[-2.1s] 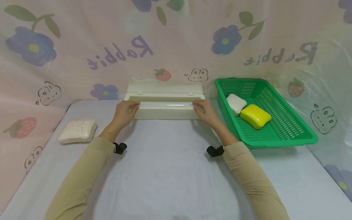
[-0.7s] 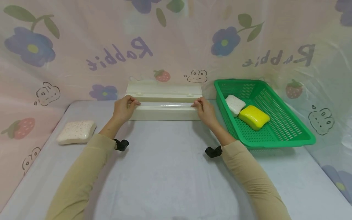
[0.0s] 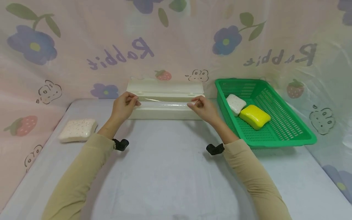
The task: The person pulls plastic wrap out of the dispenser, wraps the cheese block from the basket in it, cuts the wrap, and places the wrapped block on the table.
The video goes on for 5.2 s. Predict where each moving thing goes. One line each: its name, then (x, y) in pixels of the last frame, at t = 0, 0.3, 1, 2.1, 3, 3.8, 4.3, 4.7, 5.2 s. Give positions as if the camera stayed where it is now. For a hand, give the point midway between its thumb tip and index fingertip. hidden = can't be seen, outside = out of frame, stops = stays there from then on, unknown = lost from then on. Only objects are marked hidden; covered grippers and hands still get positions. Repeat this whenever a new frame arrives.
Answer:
clear plastic wrap: (164, 103) (165, 103) (165, 100) (165, 94) (166, 87) (166, 83) (165, 84) (165, 88) (165, 96)
left hand: (138, 98) (137, 98) (135, 94) (130, 82) (123, 64) (113, 56) (101, 56) (102, 66) (107, 79)
right hand: (192, 103) (194, 105) (196, 98) (202, 85) (211, 70) (222, 59) (230, 60) (228, 74) (221, 86)

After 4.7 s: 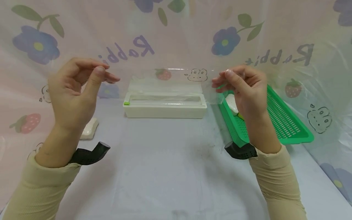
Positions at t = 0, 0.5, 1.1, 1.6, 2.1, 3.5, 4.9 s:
clear plastic wrap: (166, 87) (165, 95) (165, 106) (165, 116) (166, 125) (166, 142) (167, 150)
left hand: (106, 66) (110, 79) (122, 94) (130, 109) (135, 122) (139, 156) (136, 157)
right hand: (227, 74) (220, 86) (210, 96) (203, 109) (199, 121) (200, 152) (220, 124)

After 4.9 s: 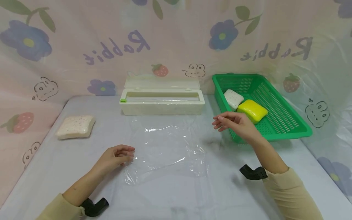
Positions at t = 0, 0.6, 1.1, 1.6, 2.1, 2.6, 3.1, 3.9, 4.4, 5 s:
yellow cheese block: (252, 111) (252, 111) (252, 111) (252, 111) (249, 109) (249, 109) (253, 103) (250, 87) (242, 90) (222, 94)
right hand: (219, 121) (243, 104) (256, 102) unknown

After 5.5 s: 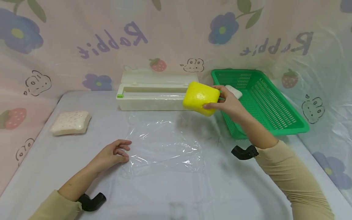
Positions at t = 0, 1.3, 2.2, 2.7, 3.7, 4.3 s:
yellow cheese block: (201, 98) (169, 130) (162, 136) (163, 137) stops
left hand: (131, 152) (131, 152) (131, 151) (131, 152) (131, 159) (129, 177)
right hand: (210, 96) (174, 127) (167, 133) (168, 134) (184, 137) (196, 161)

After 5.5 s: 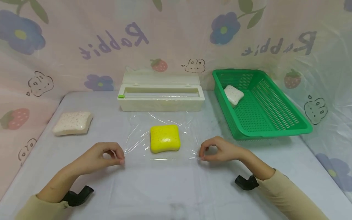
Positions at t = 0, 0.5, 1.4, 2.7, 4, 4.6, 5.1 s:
clear plastic wrap: (163, 138) (163, 132) (164, 134) (162, 137) (163, 135) (164, 133) (163, 129)
left hand: (123, 163) (124, 147) (129, 138) (122, 141) (154, 154) (154, 148) (153, 140)
right hand: (204, 160) (204, 144) (197, 138) (198, 135) (177, 152) (176, 147) (177, 138)

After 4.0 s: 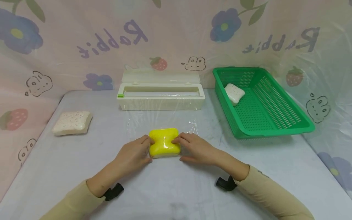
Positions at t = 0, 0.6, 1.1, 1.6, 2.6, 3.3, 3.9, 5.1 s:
clear plastic wrap: (163, 134) (163, 132) (163, 128) (163, 122) (163, 116) (162, 114) (162, 115) (161, 117)
yellow cheese block: (164, 142) (165, 141) (164, 136) (164, 127) (163, 118) stops
left hand: (154, 154) (154, 148) (153, 140) (152, 127) (151, 113) (149, 111) (139, 121) (126, 116)
right hand: (177, 152) (176, 146) (177, 138) (176, 124) (177, 109) (177, 106) (186, 114) (201, 112)

